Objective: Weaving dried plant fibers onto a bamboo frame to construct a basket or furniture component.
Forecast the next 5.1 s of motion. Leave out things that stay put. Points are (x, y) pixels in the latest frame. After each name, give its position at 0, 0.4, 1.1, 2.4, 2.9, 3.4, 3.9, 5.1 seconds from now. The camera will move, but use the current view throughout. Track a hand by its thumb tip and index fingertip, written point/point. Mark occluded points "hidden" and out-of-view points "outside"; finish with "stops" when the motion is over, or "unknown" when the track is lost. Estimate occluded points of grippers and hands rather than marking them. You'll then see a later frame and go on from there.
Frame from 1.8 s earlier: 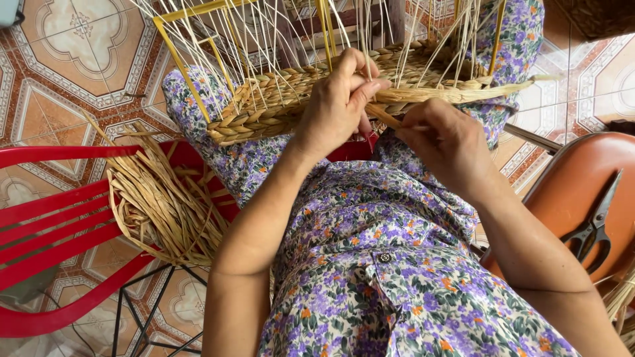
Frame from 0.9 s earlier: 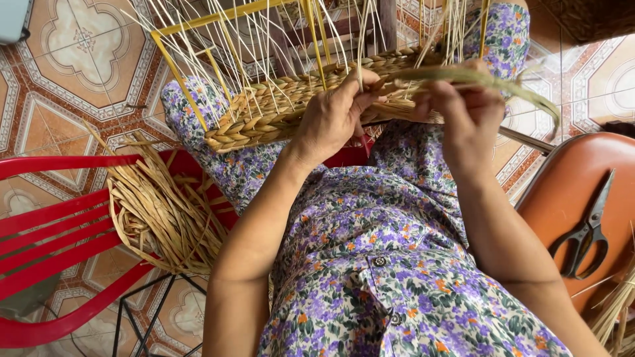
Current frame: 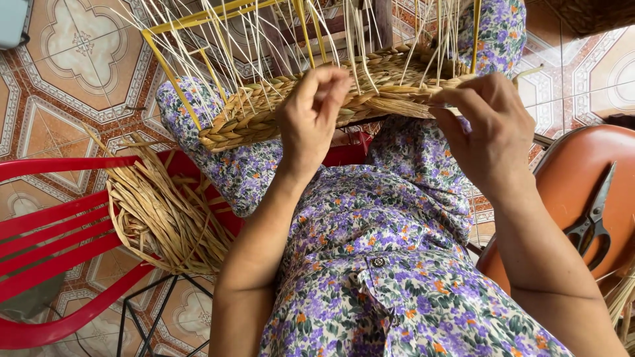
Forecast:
left hand: (357, 87)/(355, 82) (382, 77)/(384, 76) (385, 86)/(383, 79) (407, 88)/(408, 82) (406, 84)/(400, 80) (403, 89)/(405, 77) (412, 80)/(409, 78) (233, 128)/(234, 116)
right hand: (431, 112)/(438, 103) (424, 137)/(424, 125) (446, 62)/(435, 60) (419, 115)/(433, 106) (429, 90)/(433, 81) (438, 55)/(437, 59) (501, 78)/(484, 97) unknown

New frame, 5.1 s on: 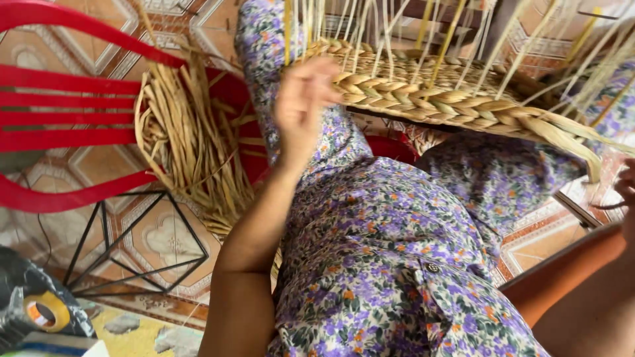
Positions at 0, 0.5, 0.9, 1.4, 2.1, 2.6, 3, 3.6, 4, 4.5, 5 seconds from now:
woven basket on yellow frame: (456, 69) (456, 69) (456, 69) (456, 69) (456, 69) (456, 69) (456, 69) (456, 69) (456, 69) (456, 69) (406, 52)
long brown dried fiber strand: hidden hidden (193, 110) (378, 186) (399, 195) (397, 192) (391, 188) (356, 163) (405, 157) (467, 150) (584, 172)
tan dried fiber strand: hidden hidden hidden hidden hidden (163, 132) (123, 119) (376, 76) (432, 104) (508, 134) (615, 160)
left hand: (320, 78)/(326, 66) (222, 104)/(219, 99) (192, 100)/(194, 94) (360, 200)/(360, 192) (160, 109)/(156, 103) (151, 112)/(153, 110) (76, 94)/(78, 85) (353, 90)/(366, 82) (415, 107)/(422, 102) (468, 128)/(480, 110) (494, 112)/(506, 90)

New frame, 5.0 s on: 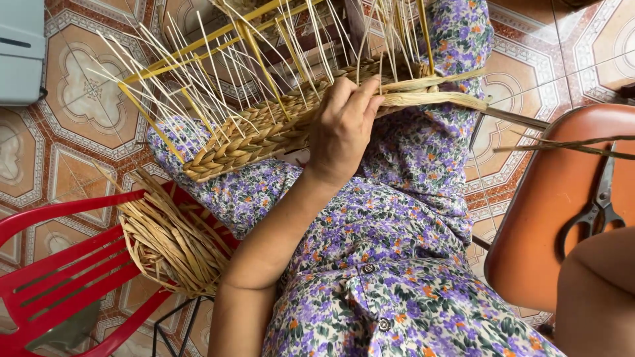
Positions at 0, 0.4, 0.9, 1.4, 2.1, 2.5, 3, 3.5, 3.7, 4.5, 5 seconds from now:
woven basket on yellow frame: (298, 84) (291, 82) (291, 84) (294, 83) (288, 83) (287, 82) (288, 82) (290, 78) (287, 80) stops
long brown dried fiber strand: (466, 119) (568, 90) hidden hidden hidden hidden hidden hidden hidden hidden hidden
tan dried fiber strand: (484, 97) (578, 74) hidden hidden hidden hidden hidden hidden hidden hidden hidden
left hand: (381, 101)/(376, 81) (376, 109)/(373, 106) (378, 97)/(371, 94) (389, 96)/(391, 89) (381, 85)/(382, 85) (394, 83)/(402, 76) (389, 86)/(380, 56) (415, 84)/(408, 81) (405, 86)/(396, 79) (410, 85)/(415, 79) (379, 61)/(378, 46)

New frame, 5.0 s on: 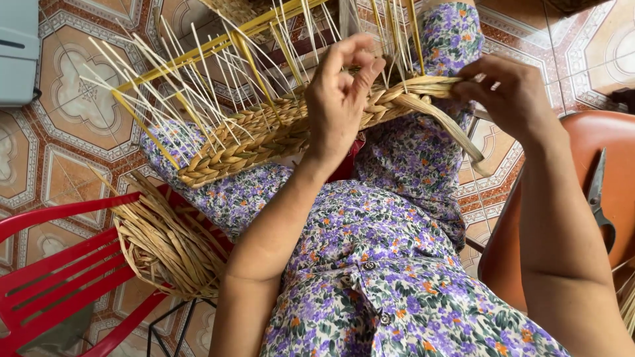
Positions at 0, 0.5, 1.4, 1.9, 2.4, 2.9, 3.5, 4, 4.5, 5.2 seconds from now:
woven basket on yellow frame: (283, 84) (292, 88) (292, 89) (288, 87) (286, 88) (268, 80) (330, 123) (290, 154) (299, 160) (293, 152)
left hand: (379, 67)/(379, 51) (428, 87)/(421, 59) (410, 75)/(410, 84) (407, 86)/(409, 64) (412, 69)/(413, 67) outside (195, 196)/(184, 183) (232, 210)/(215, 205) (233, 225)/(230, 221) (253, 196)/(252, 197)
right hand: (456, 91)/(460, 87) (471, 88)/(477, 78) (433, 41)/(430, 39) (527, 33)/(490, 34) (452, 62)/(451, 53) (450, 74)/(447, 64) (536, 107)/(466, 63) (444, 170)/(441, 143) (300, 210)/(274, 197) (279, 304)/(270, 278)

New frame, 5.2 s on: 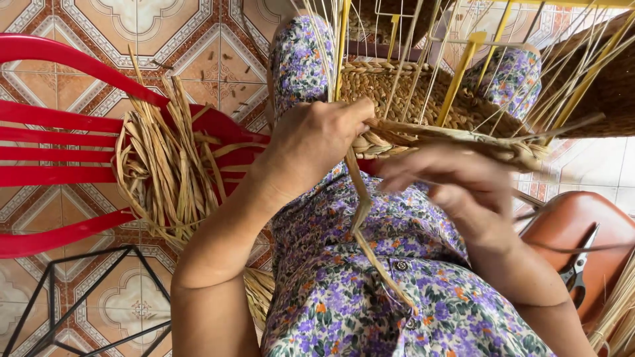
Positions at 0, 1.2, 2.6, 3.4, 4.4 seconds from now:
left hand: (366, 121)/(361, 123) (372, 131)/(368, 127) (380, 117)/(373, 105) (380, 140)/(379, 132) (378, 125)/(374, 111)
right hand: (444, 190)/(418, 174) (420, 125)/(410, 101) (402, 198)/(411, 182) (434, 114)/(436, 109) (432, 189)/(452, 156)

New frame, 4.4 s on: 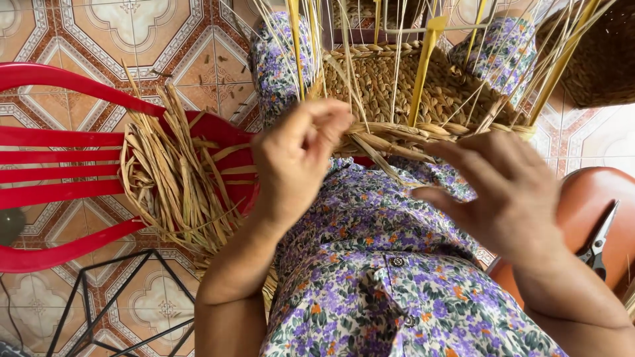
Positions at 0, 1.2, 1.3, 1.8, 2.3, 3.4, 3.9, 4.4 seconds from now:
woven basket on yellow frame: (417, 79) (416, 88) (418, 87) (420, 93) (421, 97) (418, 89) (424, 89) (419, 82)
left hand: (355, 119)/(350, 106) (390, 124)/(376, 125) (388, 122)/(375, 123) (395, 137)/(387, 125) (391, 141)/(386, 130) (384, 116)/(384, 111) (400, 116)/(389, 108) (410, 131)/(400, 127)
right hand: (416, 179)/(432, 145) (475, 193)/(512, 166) (450, 227)/(462, 194) (441, 153)/(439, 123) (447, 167)/(437, 139) (442, 158)/(450, 142) (412, 181)/(423, 160) (547, 186)/(573, 158)

